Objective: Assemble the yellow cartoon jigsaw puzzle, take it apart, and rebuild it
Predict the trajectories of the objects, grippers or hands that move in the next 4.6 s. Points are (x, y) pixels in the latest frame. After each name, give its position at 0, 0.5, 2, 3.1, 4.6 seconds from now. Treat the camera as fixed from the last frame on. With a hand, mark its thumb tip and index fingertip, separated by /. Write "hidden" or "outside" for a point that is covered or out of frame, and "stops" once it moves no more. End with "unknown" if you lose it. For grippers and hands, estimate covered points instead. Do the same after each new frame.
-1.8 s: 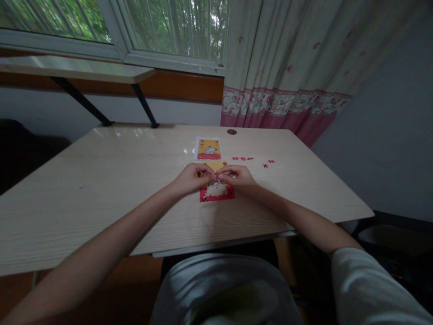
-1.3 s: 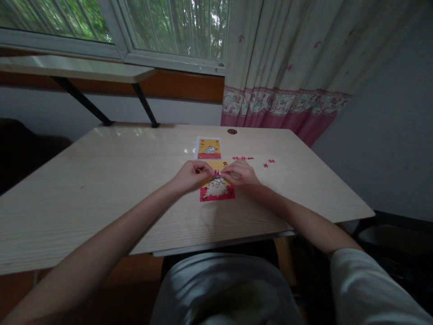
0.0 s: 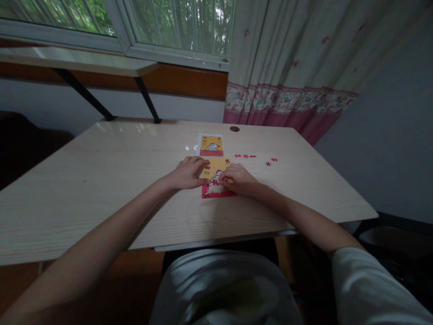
red jigsaw piece: (218, 181) (230, 178) (221, 170) (220, 170) (226, 184)
left hand: (209, 181)/(210, 164) (211, 178)/(216, 176) (219, 174)/(219, 177) (218, 170)/(217, 172) unknown
right hand: (221, 182)/(221, 183) (231, 181)/(231, 182) (226, 171)/(225, 170) (224, 173)/(224, 167) (230, 187)/(227, 182)

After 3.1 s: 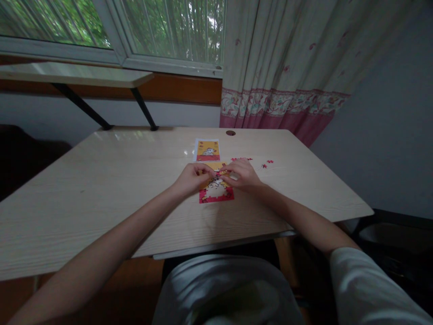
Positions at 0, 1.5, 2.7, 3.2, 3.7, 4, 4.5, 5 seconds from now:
red jigsaw piece: (217, 174) (224, 188) stops
right hand: (221, 178)/(221, 172) (228, 191)/(225, 186) (230, 188)/(226, 191) (231, 189)/(226, 192) (230, 185)/(224, 175) (229, 185)/(224, 175) (229, 185)/(224, 175) (238, 175)/(234, 172)

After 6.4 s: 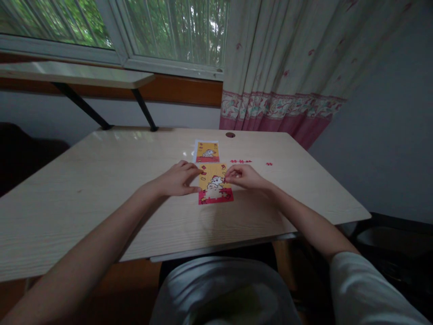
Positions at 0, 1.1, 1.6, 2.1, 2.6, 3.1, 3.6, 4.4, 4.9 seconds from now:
red jigsaw piece: (225, 179) (208, 193) (208, 195) (209, 194) (211, 194) (213, 179) (214, 178) (212, 183) (210, 190)
left hand: (201, 190)/(203, 173) (201, 195)/(203, 173) (201, 195)/(204, 173) (201, 195)/(204, 173) (201, 195)/(204, 173) (210, 180)/(210, 183) (209, 179)/(211, 183) (201, 176)/(200, 166) (207, 186)/(204, 168)
right hand: (227, 180)/(227, 178) (209, 195)/(208, 196) (213, 200)/(206, 200) (210, 198)/(209, 193) (212, 198)/(213, 194) (215, 181)/(212, 178) (215, 178)/(214, 173) (216, 187)/(216, 182) (214, 193)/(212, 189)

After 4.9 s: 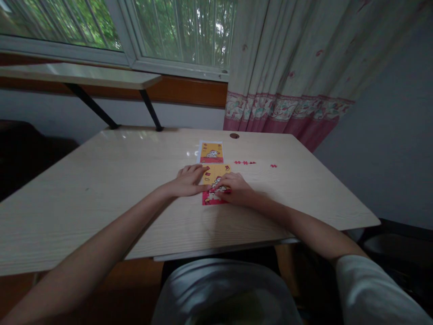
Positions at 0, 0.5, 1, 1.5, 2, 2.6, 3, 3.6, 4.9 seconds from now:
red jigsaw piece: (213, 190) (213, 192) (213, 191) (212, 191) (212, 192) (211, 192) (211, 190) (217, 181) (219, 181)
left hand: (210, 187)/(207, 169) (211, 190)/(208, 168) (211, 188)/(208, 168) (207, 190)/(208, 169) (206, 191)/(207, 169) (205, 192)/(207, 169) (206, 191)/(207, 168) (215, 182)/(216, 183) (219, 185)/(218, 185)
right hand: (217, 194)/(216, 190) (217, 195)/(217, 194) (220, 193)/(218, 191) (222, 187)/(221, 185) (214, 196)/(214, 191) (215, 192)/(217, 193) (215, 188)/(217, 190) (227, 184)/(226, 183) (224, 178)/(222, 178)

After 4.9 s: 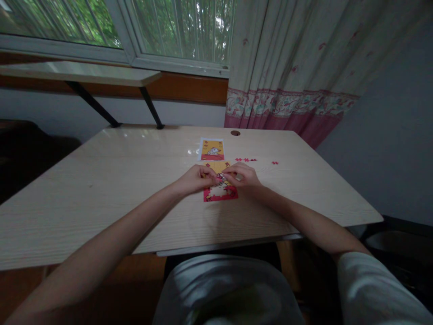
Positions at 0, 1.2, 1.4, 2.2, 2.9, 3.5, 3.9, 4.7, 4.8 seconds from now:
red jigsaw piece: (220, 178) (218, 188) (217, 188) (219, 189) hidden hidden hidden hidden hidden
red jigsaw piece: (254, 160) (254, 160) (254, 160) (254, 160) (254, 160) (254, 160) (253, 160) (242, 164) (236, 166)
left hand: (220, 182)/(219, 182) (208, 181)/(206, 167) (207, 183)/(207, 167) (210, 186)/(209, 170) (213, 187)/(209, 170) (212, 184)/(209, 169) (204, 174)/(201, 164) (209, 173)/(209, 169) (214, 175)/(216, 173)
right hand: (225, 175)/(223, 175) (218, 191)/(219, 187) (217, 190)/(218, 186) (218, 190)/(217, 189) (232, 189)/(228, 174) (234, 183)/(232, 176) (256, 163)/(250, 160) (245, 166)/(242, 163) (236, 170)/(235, 167)

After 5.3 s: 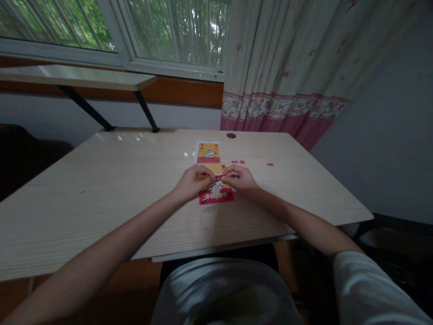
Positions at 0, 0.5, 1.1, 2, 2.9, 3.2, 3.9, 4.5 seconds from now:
red jigsaw piece: (218, 177) (218, 175) (220, 190) stops
left hand: (214, 177)/(214, 180) (213, 174)/(213, 176) (201, 186)/(211, 189) (205, 190)/(213, 194) (205, 191)/(213, 194) (205, 191)/(211, 196) (200, 187)/(209, 188) (191, 179)/(200, 180)
right hand: (221, 179)/(223, 176) (225, 176)/(225, 174) (223, 190)/(224, 190) (222, 189)/(223, 187) (221, 189)/(223, 188) (221, 189)/(223, 188) (237, 174)/(236, 174) (272, 167)/(272, 166)

